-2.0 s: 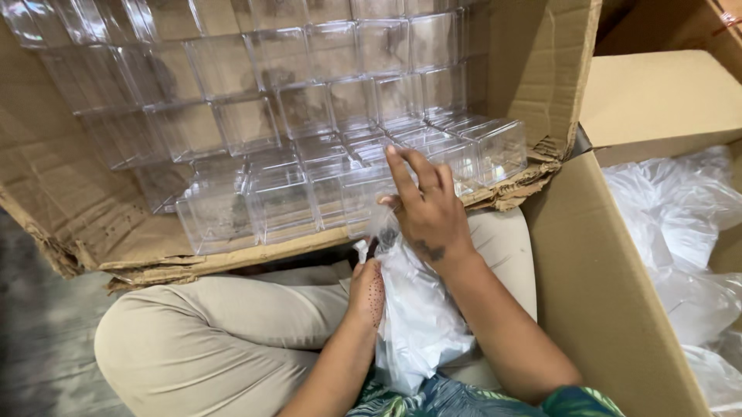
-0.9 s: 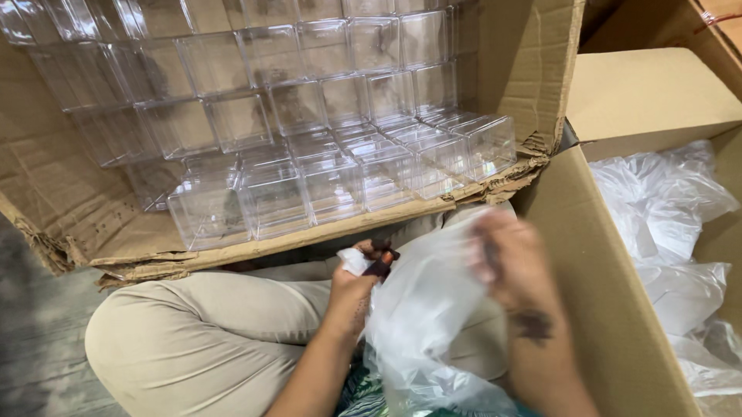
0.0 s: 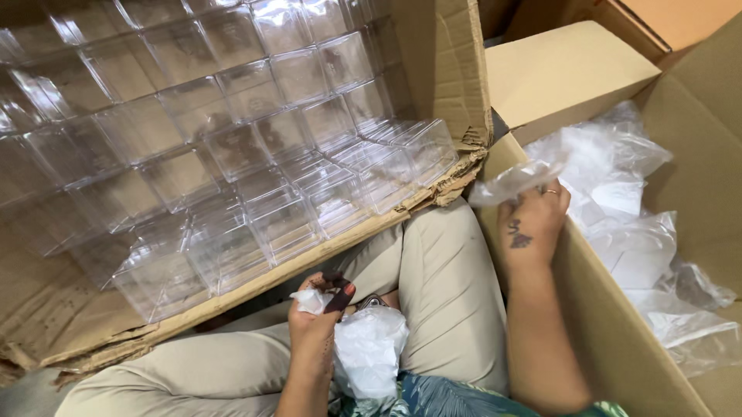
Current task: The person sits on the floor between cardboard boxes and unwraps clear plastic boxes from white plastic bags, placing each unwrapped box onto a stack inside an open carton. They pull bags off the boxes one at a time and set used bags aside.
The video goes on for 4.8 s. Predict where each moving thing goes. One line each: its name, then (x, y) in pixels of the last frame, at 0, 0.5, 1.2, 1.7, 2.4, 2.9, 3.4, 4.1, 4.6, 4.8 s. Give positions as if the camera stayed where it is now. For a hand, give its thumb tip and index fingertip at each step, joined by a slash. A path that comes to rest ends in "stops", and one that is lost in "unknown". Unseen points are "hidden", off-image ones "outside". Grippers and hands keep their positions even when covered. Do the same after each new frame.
thin translucent plastic bag: hidden (354, 325) (387, 337) (380, 304) (364, 311) (371, 306) stops
small crumpled white wad: (310, 301) (328, 294) (319, 293) (318, 292) (311, 294) (305, 292) (313, 294) (306, 290) stops
left hand: (350, 294)/(335, 277) (352, 297)/(357, 276) (351, 289)/(342, 257) (359, 283)/(348, 269) (351, 286)/(338, 274) (343, 287)/(330, 268) (350, 284)/(340, 275) (338, 286)/(326, 267) (345, 289)/(332, 279) (347, 287)/(331, 277)
right hand: (512, 203)/(514, 184) (373, 366)/(369, 356) (380, 281)/(381, 248) (387, 261)/(394, 238) (365, 283)/(359, 247) (370, 265)/(367, 253) (367, 267)/(366, 264) (369, 269)/(364, 258) (363, 273)/(361, 256) (365, 273)/(358, 255)

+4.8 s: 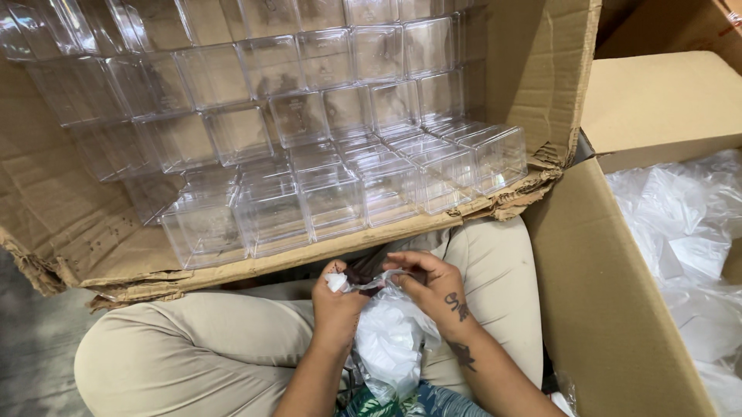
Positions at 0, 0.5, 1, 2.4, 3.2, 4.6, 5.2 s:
thin translucent plastic bag: (394, 319) (399, 313) (419, 307) (399, 343) (400, 317) (412, 318) (399, 301)
small crumpled white wad: (335, 281) (358, 286) (373, 305) (342, 286) (344, 286) (366, 297) (339, 286)
left hand: (374, 289)/(359, 274) (391, 296)/(371, 257) (408, 317)/(405, 306) (374, 286)/(372, 273) (378, 283)/(369, 268) (388, 302)/(390, 286) (380, 285)/(370, 277)
right hand: (395, 280)/(392, 258) (389, 277)/(392, 269) (449, 238)/(452, 231) (387, 294)/(390, 283) (400, 295)/(390, 263) (414, 298)/(413, 286) (447, 281)/(430, 225)

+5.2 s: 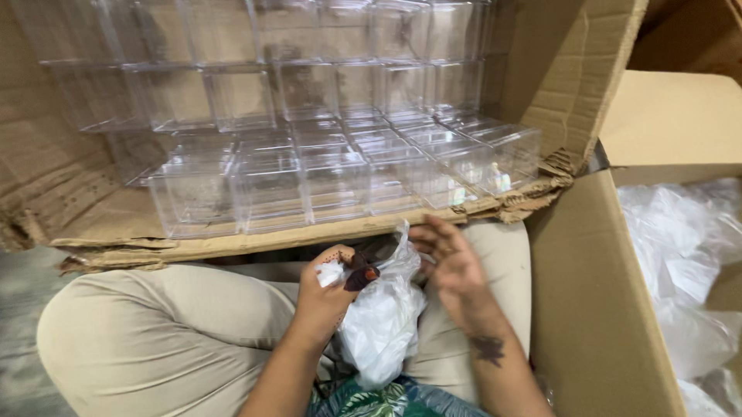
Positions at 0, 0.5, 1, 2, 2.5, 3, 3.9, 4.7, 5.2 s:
thin translucent plastic bag: (388, 295) (397, 312) (395, 318) (398, 315) (397, 319) (401, 326) (399, 338) (391, 336) (390, 345)
small crumpled white wad: (329, 273) (343, 280) (336, 281) (345, 276) (342, 279) (348, 286) (345, 280) (341, 278) (341, 276)
left hand: (371, 277)/(363, 268) (394, 297)/(381, 269) (374, 282)/(371, 267) (391, 278)/(381, 272) (383, 278)/(380, 266) (386, 284)/(389, 281) (380, 281)/(379, 269) (371, 273)/(375, 267) (378, 283)/(372, 261)
right hand: (442, 282)/(430, 222) (416, 273)/(418, 212) (419, 279)/(397, 236) (415, 264)/(411, 256) (402, 281)/(399, 259) (409, 270)/(407, 274) (408, 275)/(405, 262) (401, 278)/(400, 280) (393, 282)/(394, 268)

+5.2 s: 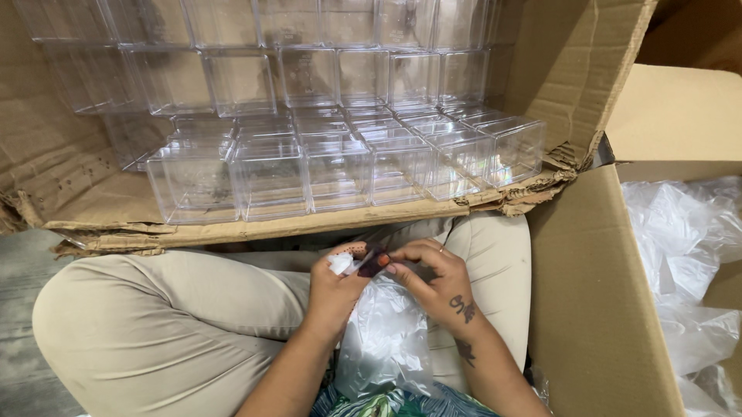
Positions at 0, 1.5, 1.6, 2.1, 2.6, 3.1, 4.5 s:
small crumpled white wad: (340, 263) (330, 257) (336, 258) (356, 270) (342, 268) (344, 266) (348, 266)
left hand: (376, 271)/(370, 250) (370, 262)/(361, 235) (375, 265)/(363, 236) (383, 289)/(384, 256) (379, 276)/(377, 260) (368, 265)/(374, 259) (382, 270)/(374, 247)
right hand: (391, 269)/(393, 256) (391, 270)/(392, 261) (397, 263)/(397, 261) (422, 248)/(417, 260) (396, 271)/(398, 266) (399, 270)/(410, 282) (409, 250)/(403, 248)

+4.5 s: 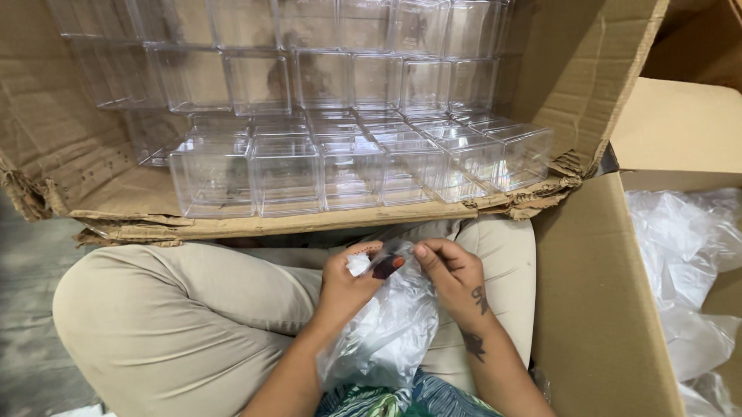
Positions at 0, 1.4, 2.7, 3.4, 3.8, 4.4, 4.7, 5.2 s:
thin translucent plastic bag: (385, 322) (378, 337) (379, 252) (358, 282) (365, 284) (400, 295) (396, 296) (682, 221)
small crumpled white wad: (357, 264) (354, 263) hidden (291, 256) (302, 248) (326, 244) (335, 244) (359, 248)
clear plastic box: (350, 168) (350, 168) (350, 168) (342, 203) (362, 229) (375, 243) (388, 259) (696, 267)
left hand: (390, 269)/(382, 247) (386, 267)/(382, 255) (357, 215)/(376, 217) (312, 241)/(299, 222) (327, 241)/(324, 223) (346, 252)/(351, 218) (355, 251)/(360, 228) (396, 246)/(391, 236)
right hand: (417, 250)/(411, 248) (404, 268)/(411, 257) (378, 173)/(382, 128) (351, 240)/(350, 205) (391, 234)/(394, 225) (402, 225)/(399, 206) (415, 233)/(401, 227) outside/(734, 270)

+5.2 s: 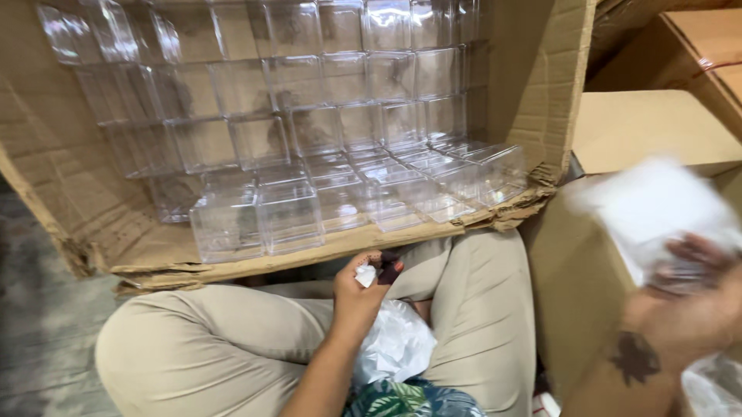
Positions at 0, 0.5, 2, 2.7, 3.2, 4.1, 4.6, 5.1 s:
small crumpled white wad: (365, 275) (398, 275) hidden (361, 291) (376, 303) (384, 306) (394, 317) (386, 312)
clear plastic box: (70, 32) hidden (74, 28) (397, 264) (408, 284) (420, 291) (429, 297) (417, 299)
left hand: (399, 269)/(393, 261) (426, 276)/(421, 269) (427, 255)/(417, 230) (378, 282)/(399, 231) (424, 336)/(399, 242) (430, 336)/(411, 257) (443, 353)/(409, 255) (436, 349)/(414, 260)
right hand: (734, 267)/(710, 253) (651, 224)/(671, 214) (78, 43)/outside (448, 275)/(440, 231) (436, 337)/(449, 246) (442, 350)/(428, 271) (444, 351)/(456, 246) (438, 362)/(441, 263)

